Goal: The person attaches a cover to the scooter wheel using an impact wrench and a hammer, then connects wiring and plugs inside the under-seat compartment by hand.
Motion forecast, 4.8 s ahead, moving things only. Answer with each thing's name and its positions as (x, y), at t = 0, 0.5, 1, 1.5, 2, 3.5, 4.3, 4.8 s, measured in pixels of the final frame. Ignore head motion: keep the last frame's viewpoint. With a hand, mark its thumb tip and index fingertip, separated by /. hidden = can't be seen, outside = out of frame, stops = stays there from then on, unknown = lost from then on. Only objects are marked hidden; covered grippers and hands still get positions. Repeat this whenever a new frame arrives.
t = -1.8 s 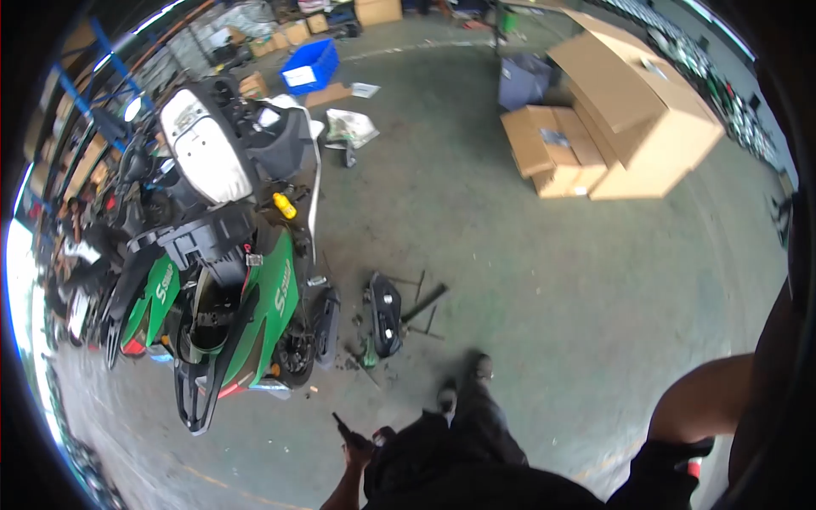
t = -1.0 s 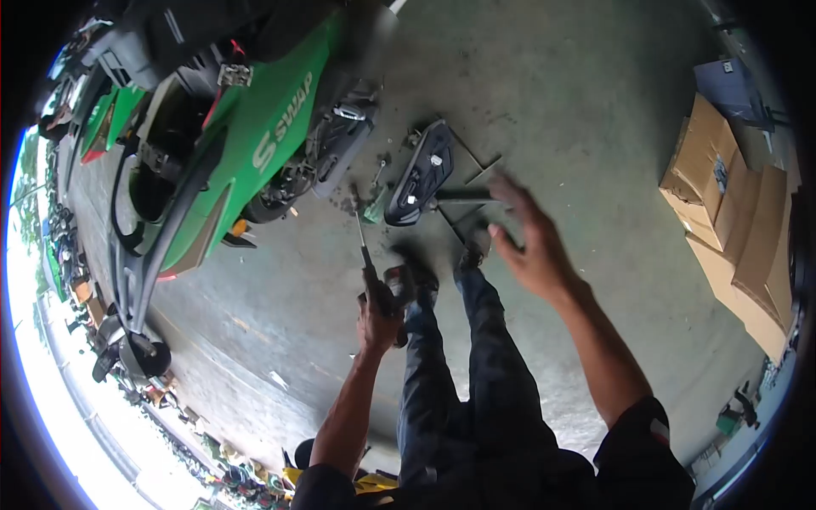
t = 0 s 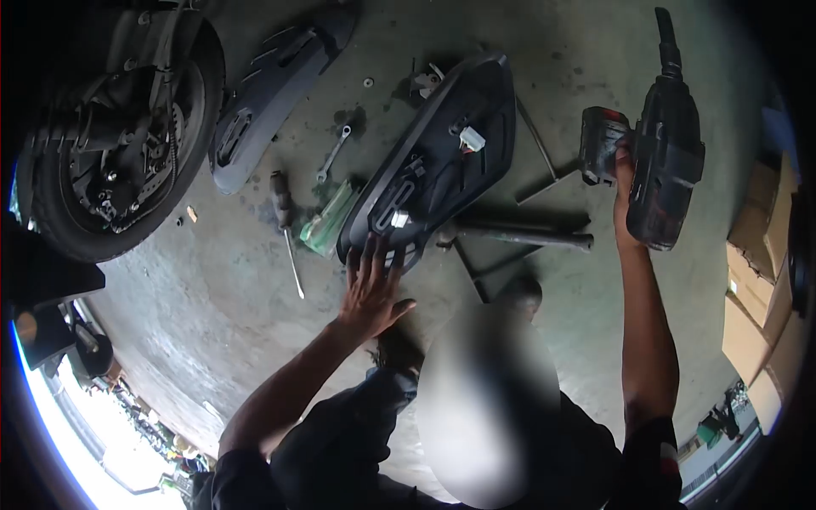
cordless impact wrench: (666, 156) (641, 83) (653, 90) stops
large dark cover with honeycomb panel: (431, 159) (427, 171) (377, 172) (383, 163) stops
dark gray slotted cover: (274, 96) (274, 96) (274, 96) (278, 89) (279, 95) (382, 113) (467, 76) (464, 78)
left hand: (413, 303)/(401, 242) (380, 285)/(382, 253) (318, 263)/(328, 273) (226, 159)/(205, 173) (231, 161)/(208, 175) (385, 180)/(376, 154) (402, 165)/(408, 119) (369, 149)/(382, 122)
right hand: (619, 149)/(625, 137) (604, 85)/(604, 81) (609, 93)/(611, 84) (615, 93)/(620, 83) (608, 117)/(619, 113) (449, 206)/(436, 208) (513, 204)/(493, 203) (496, 202)/(481, 202)

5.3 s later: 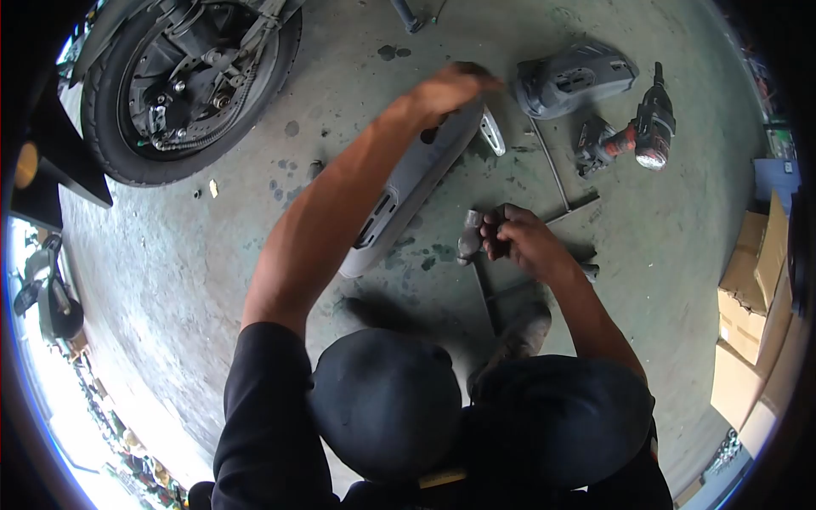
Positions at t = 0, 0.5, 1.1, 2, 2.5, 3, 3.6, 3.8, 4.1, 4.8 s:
cordless impact wrench: (654, 125) (654, 125) (654, 125) (654, 125) (655, 125) (630, 139) (574, 185) (571, 176) (511, 167) (444, 33)
large dark cover with honeycomb panel: (414, 178) (403, 170) (416, 164) (471, 145) (443, 149) (409, 140) (463, 138) (429, 127) (320, 108) outside
left hand: (496, 87)/(477, 78) (373, 149)/(365, 151) (389, 165)/(378, 163) (423, 145)/(409, 132) (363, 144)/(353, 153) (314, 137)/(308, 147) (326, 118)/(303, 110) (303, 119)/(285, 104) (277, 130)/(264, 121) outside
right hand: (498, 226)/(485, 218) (474, 170)/(465, 185) (464, 160)/(468, 144) (531, 138)/(555, 122) (620, 128)/(637, 131) (586, 164)/(573, 165) (528, 213)/(530, 193) (530, 205)/(520, 205) (483, 206)/(488, 185) (418, 77)/(424, 67)

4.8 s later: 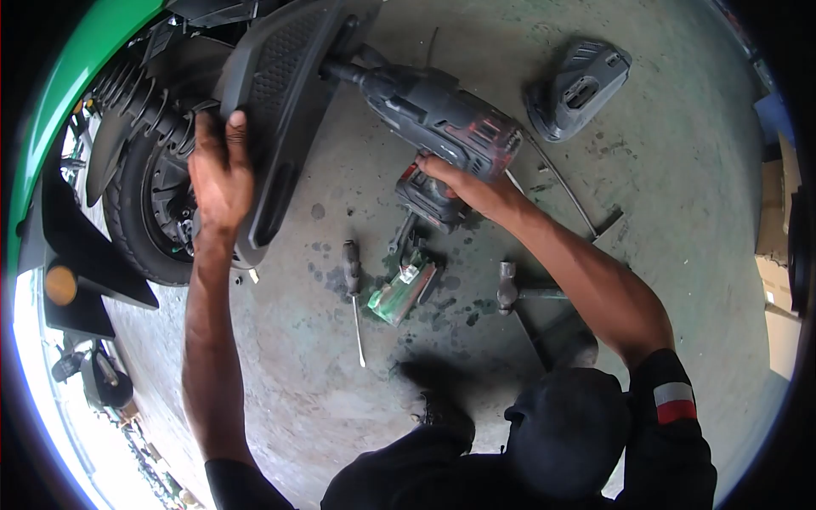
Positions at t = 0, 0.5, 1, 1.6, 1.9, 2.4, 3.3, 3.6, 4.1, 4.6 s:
cordless impact wrench: (436, 117) (433, 112) (439, 111) (435, 107) (440, 111) (442, 114) (440, 111) (438, 116) (442, 157) (450, 137)
large dark cover with honeycomb panel: (287, 102) (269, 117) (261, 111) (262, 110) (257, 107) (253, 110) (244, 109) (244, 110) (251, 119) (250, 120)
left hand: (240, 110)/(221, 114) (238, 105)/(213, 107) (240, 108)/(214, 108) (243, 106)/(225, 111) (244, 105)/(225, 102) (241, 98)/(221, 94) (240, 108)/(213, 99) (236, 118)/(213, 107) (237, 118)/(206, 111) (237, 116)/(198, 105)
right hand: (423, 164)/(427, 147) (414, 161)/(417, 142) (416, 154)/(418, 143) (415, 153)/(414, 151) (414, 152)/(406, 147) (412, 156)/(407, 158) (399, 150)/(405, 127) (402, 152)/(405, 130) (400, 167)/(397, 173) (413, 174)/(410, 175)

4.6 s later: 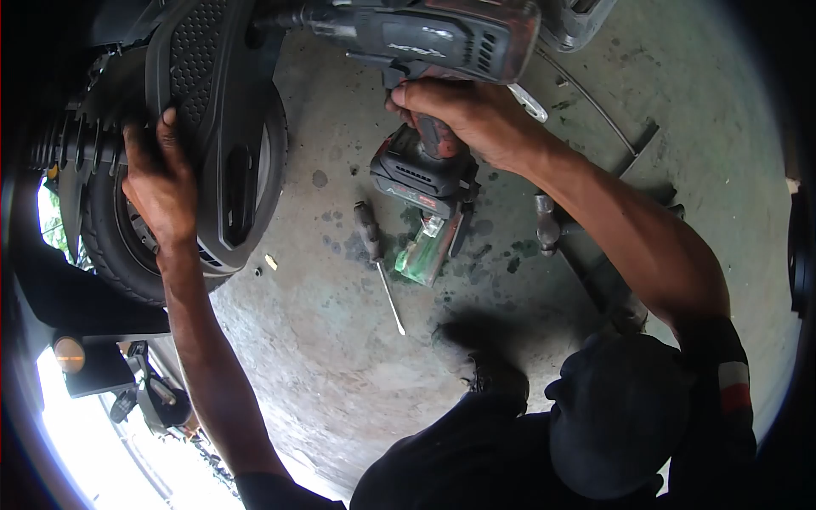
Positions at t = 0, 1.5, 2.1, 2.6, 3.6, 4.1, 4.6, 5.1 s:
cordless impact wrench: (433, 38) (540, 71) (610, 157) (618, 152) (621, 151) (620, 153) (615, 153) (581, 153)
green translucent tool pouch: (428, 249) (428, 249) (428, 249) (428, 249) (433, 245) (469, 261) (461, 269) (457, 280)
left hand: (171, 110)/(134, 119) (174, 120)/(142, 116) (428, 160)/(409, 150) (493, 229)/(482, 210) (412, 266)/(379, 245) (474, 307)/(464, 294) (458, 307)/(448, 297) (520, 163)/(504, 148)
right hand: (400, 106)/(398, 109) (518, 136)/(489, 112) (587, 182)/(592, 163) (588, 177)/(586, 162) (589, 178)/(582, 159) (588, 179)/(582, 161) (591, 186)/(592, 172) (583, 211)/(585, 177)

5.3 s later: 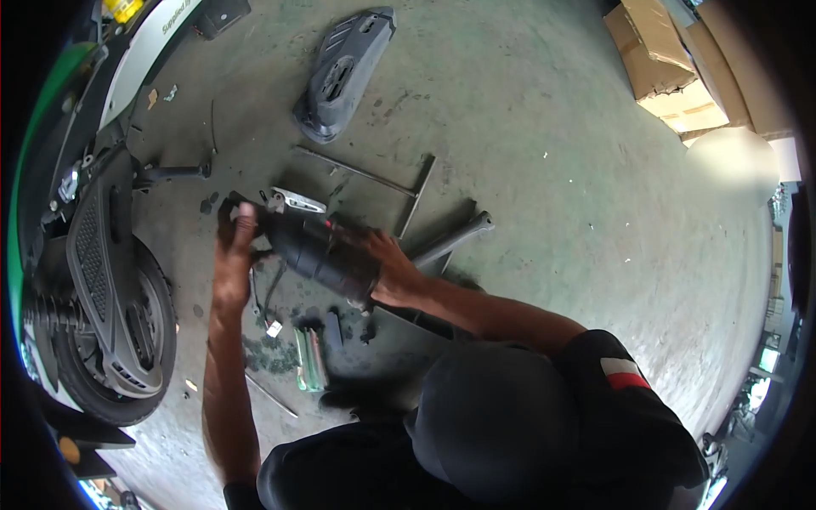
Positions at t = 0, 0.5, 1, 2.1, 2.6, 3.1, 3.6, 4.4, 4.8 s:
cordless impact wrench: (319, 255) (319, 284) (330, 245) (330, 245) (330, 245) (330, 245) (330, 245) (320, 282) (228, 344)
metal bolt: hidden hidden hidden (210, 235) (215, 257) (223, 251) (228, 193) hidden hidden
left hand: (248, 212)/(248, 203) (289, 222)/(247, 207) (261, 204)/(260, 201) (206, 233)/(209, 229) (206, 259)/(205, 254) (218, 255)/(223, 250) (211, 196)/(226, 193) (193, 250)/(203, 242) (146, 338)/(149, 328)
right hand: (359, 283)/(341, 241) (360, 218)/(355, 209) (339, 178)/(329, 166) (213, 239)/(209, 231) (222, 257)/(222, 246) (229, 256)/(225, 238) (241, 197)/(233, 176) (317, 264)/(300, 268) (252, 349)/(230, 323)

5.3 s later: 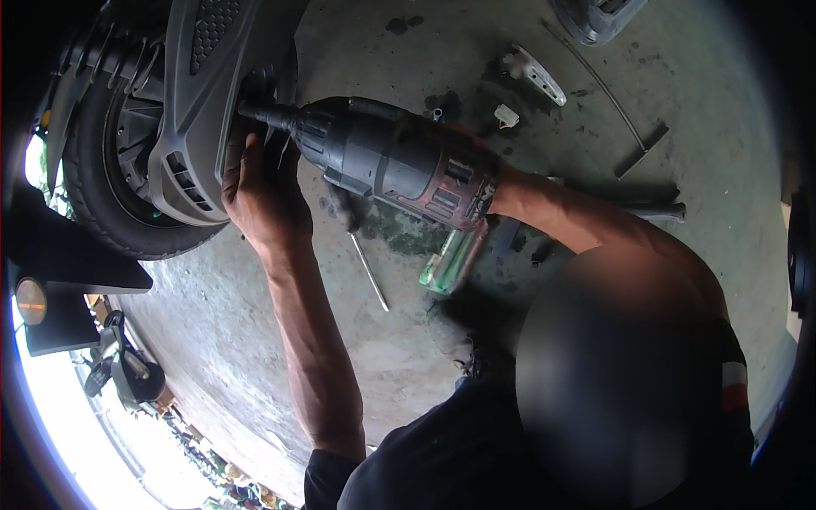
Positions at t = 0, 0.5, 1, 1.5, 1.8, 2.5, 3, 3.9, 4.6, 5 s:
cordless impact wrench: (395, 156) (385, 158) (387, 162) (372, 158) (387, 161) (657, 79) (668, 94) (671, 88) outside outside
left hand: (275, 139)/(262, 114) (283, 142)/(265, 124) (290, 151)/(279, 131) (300, 146)/(292, 127) (301, 141)/(291, 120) (433, 196)/(420, 190) (439, 172)/(414, 172) (514, 226)/(496, 216) (357, 18)/(372, 33) outside
right hand: (405, 137)/(372, 148) (407, 132)/(373, 143) (408, 130)/(373, 142) (400, 130)/(366, 144) (398, 160)/(372, 143) (615, 96)/(617, 82) (627, 103)/(623, 91) (640, 141)/(646, 126) outside outside

